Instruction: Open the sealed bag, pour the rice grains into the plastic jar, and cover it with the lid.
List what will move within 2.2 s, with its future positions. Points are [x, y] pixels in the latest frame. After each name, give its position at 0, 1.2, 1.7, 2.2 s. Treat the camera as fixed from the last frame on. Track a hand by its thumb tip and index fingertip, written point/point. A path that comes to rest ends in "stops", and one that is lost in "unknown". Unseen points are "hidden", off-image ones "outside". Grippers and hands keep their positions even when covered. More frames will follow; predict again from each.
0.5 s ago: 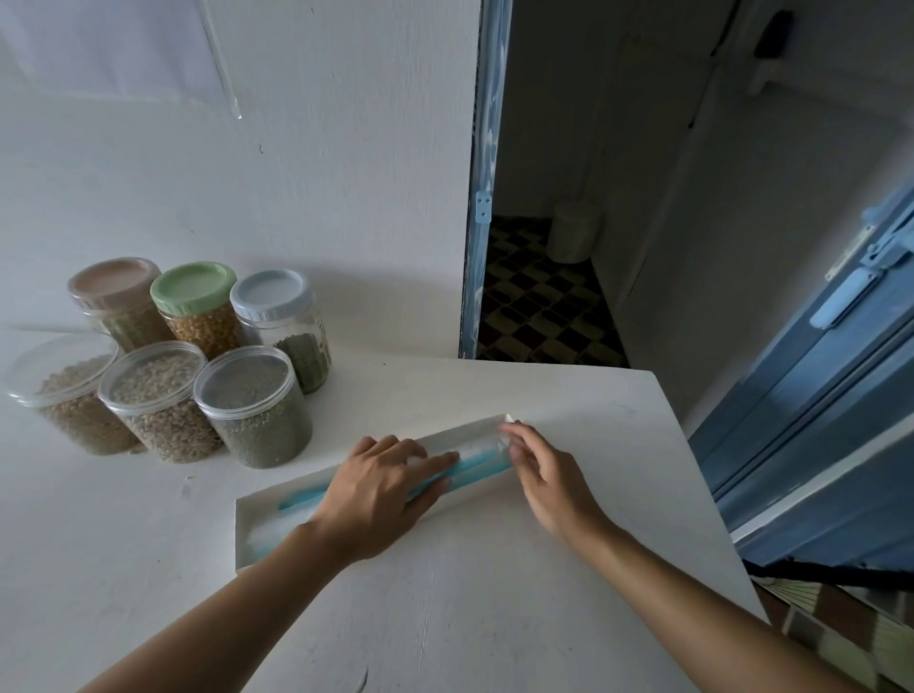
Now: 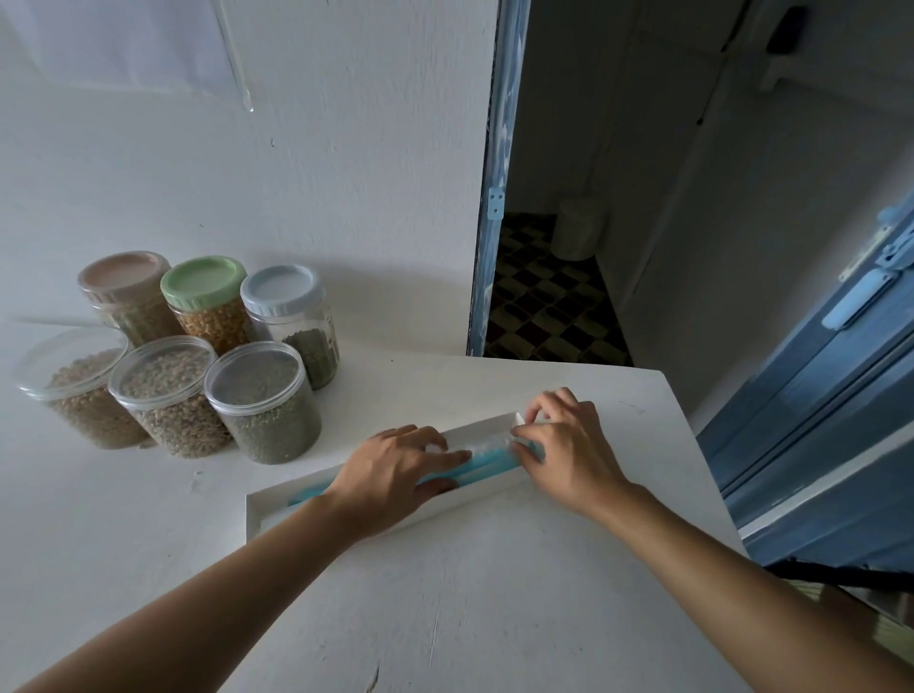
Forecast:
long white box of blue-striped zip bags: [393, 479] [398, 479] [439, 427] [430, 415]
left hand: [450, 489]/[466, 454] [358, 519]/[372, 486] [397, 447]/[405, 429] [386, 434]/[396, 413]
right hand: [512, 445]/[515, 433] [479, 484]/[469, 445] [510, 453]/[513, 424] [496, 437]/[501, 409]

